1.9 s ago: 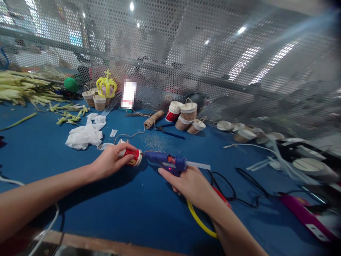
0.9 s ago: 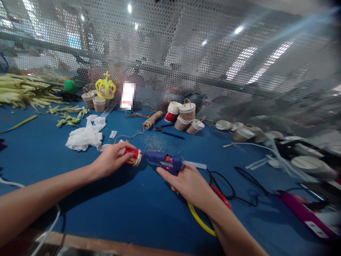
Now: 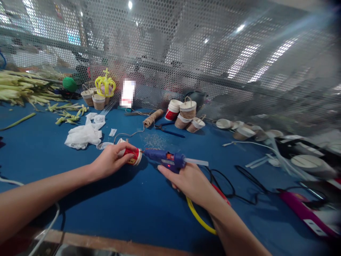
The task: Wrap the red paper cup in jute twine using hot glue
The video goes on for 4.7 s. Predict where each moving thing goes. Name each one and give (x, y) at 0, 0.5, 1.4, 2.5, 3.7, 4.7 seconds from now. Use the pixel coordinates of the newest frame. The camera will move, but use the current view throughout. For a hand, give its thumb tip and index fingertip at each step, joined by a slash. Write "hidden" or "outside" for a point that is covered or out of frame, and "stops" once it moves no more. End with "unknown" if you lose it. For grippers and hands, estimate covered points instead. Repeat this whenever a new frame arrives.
red paper cup: (132, 154) (132, 154) (131, 154) (132, 153) (135, 167) (134, 165)
blue hot glue gun: (168, 159) (167, 156) (167, 157) (175, 141) stops
jute twine strand: (127, 135) (127, 135) (127, 135) (127, 135) (134, 139) (148, 154)
left hand: (133, 154)/(137, 151) (133, 156)/(136, 152) (133, 154)/(136, 151) (133, 159)/(138, 157) (137, 172)/(142, 146) (138, 163)/(138, 139)
right hand: (160, 166)/(170, 179) (158, 163)/(172, 179) (159, 163)/(170, 178) (173, 141)/(174, 145) (135, 170)/(139, 165) (150, 153)/(149, 151)

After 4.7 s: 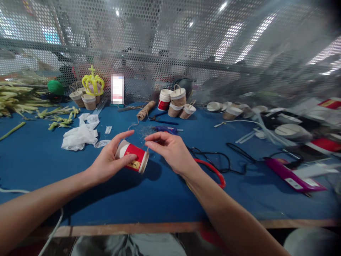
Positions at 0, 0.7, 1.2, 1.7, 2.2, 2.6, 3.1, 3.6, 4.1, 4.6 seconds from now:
red paper cup: (133, 156) (133, 156) (131, 152) (130, 150) (130, 150) (125, 157) (131, 157) (135, 165) (132, 155) (131, 155)
jute twine strand: (145, 144) (144, 146) (143, 142) (142, 141) (147, 143) (139, 143) (139, 143) (135, 148) (125, 132) (125, 132)
left hand: (136, 154)/(133, 133) (134, 157)/(134, 135) (133, 155)/(131, 132) (131, 150)/(129, 130) (132, 143)/(127, 127) (127, 135)/(135, 139) (135, 152)/(136, 149) (136, 159)/(143, 157) (130, 152)/(139, 151) (131, 150)/(138, 151)
right hand: (146, 143)/(145, 141) (145, 144)/(144, 143) (152, 142)/(143, 142) (146, 146)/(139, 143) (145, 145)/(138, 146) (145, 149)/(137, 146) (149, 145)/(137, 143) (146, 149)/(133, 149) (171, 125)/(169, 123) (171, 134)/(172, 133)

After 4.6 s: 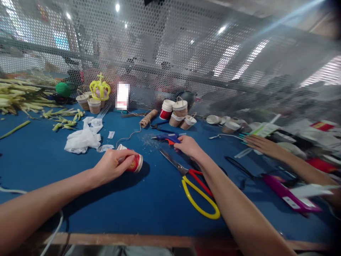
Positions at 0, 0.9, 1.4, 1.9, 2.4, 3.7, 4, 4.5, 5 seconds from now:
blue hot glue gun: (171, 139) (168, 157) (169, 159) (169, 161) (169, 159) (168, 155) (170, 158) (170, 159) (169, 156)
right hand: (172, 144)/(173, 142) (161, 167)/(173, 181) (161, 169)/(173, 182) (161, 171)/(180, 185) (162, 170)/(177, 183) (161, 165)/(166, 174) (163, 168)/(169, 178) (163, 170)/(171, 182) (162, 166)/(169, 177)

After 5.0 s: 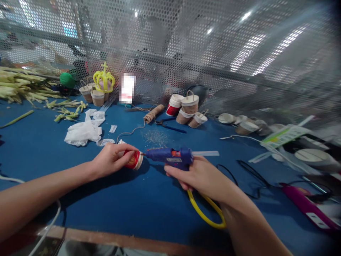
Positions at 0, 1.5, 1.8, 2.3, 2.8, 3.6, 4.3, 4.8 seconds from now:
red paper cup: (133, 158) (134, 159) (133, 157) (134, 159) (133, 157) (134, 159) (133, 162) (136, 167)
blue hot glue gun: (174, 156) (172, 153) (174, 161) (172, 153) (173, 160) (173, 146) (177, 141) (177, 141)
jute twine strand: (129, 133) (129, 133) (129, 133) (129, 133) (129, 133) (129, 133) (129, 133) (147, 152)
left hand: (132, 153)/(137, 153) (132, 153)/(139, 153) (132, 151)/(137, 152) (132, 153)/(138, 153) (132, 151)/(137, 152) (132, 156)/(139, 155) (133, 172)/(142, 171) (136, 174)/(144, 173)
right hand: (164, 167)/(172, 178) (163, 164)/(170, 176) (164, 172)/(176, 188) (163, 164)/(170, 176) (164, 171)/(174, 187) (163, 156)/(173, 166) (158, 139)/(158, 151) (141, 152)/(142, 153)

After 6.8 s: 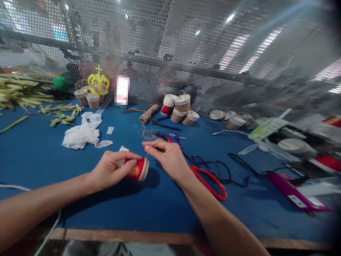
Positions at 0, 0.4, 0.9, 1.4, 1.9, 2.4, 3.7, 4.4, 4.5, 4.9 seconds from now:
red paper cup: (135, 166) (135, 166) (134, 165) (128, 152) (132, 150) (129, 152) (131, 159) (130, 156) stops
blue hot glue gun: (172, 138) (172, 138) (172, 138) (172, 138) (172, 138) (172, 138) hidden (173, 129) (176, 130) (168, 151)
jute twine strand: (147, 151) (146, 152) (145, 152) (145, 138) (145, 142) (143, 142) (142, 137) stops
left hand: (134, 161)/(141, 161) (133, 163)/(140, 162) (132, 164)/(140, 163) (128, 142)/(131, 141) (133, 153)/(139, 147) (131, 144)/(134, 141) (133, 151)/(137, 152) (131, 148)/(135, 150) (131, 149)/(134, 150) (132, 147)/(132, 148)
right hand: (145, 147)/(142, 146) (144, 149)/(141, 149) (142, 151)/(139, 149) (146, 144)/(146, 150) (144, 145)/(146, 151) (145, 149)/(146, 153) (176, 118)/(165, 126) (172, 140)/(174, 138) (169, 140)/(171, 142) (157, 162)/(160, 164)

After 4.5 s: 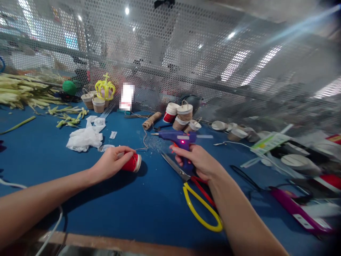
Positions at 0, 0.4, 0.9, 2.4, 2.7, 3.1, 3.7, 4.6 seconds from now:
blue hot glue gun: (178, 139) (170, 160) (169, 165) (168, 168) (169, 167) (170, 168) (169, 169) (168, 172)
right hand: (171, 149)/(173, 151) (159, 170)/(161, 172) (160, 173)/(170, 187) (161, 175)/(164, 181) (162, 174)/(167, 181) (161, 175)/(164, 180) (161, 175)/(164, 180) (162, 177)/(166, 184)

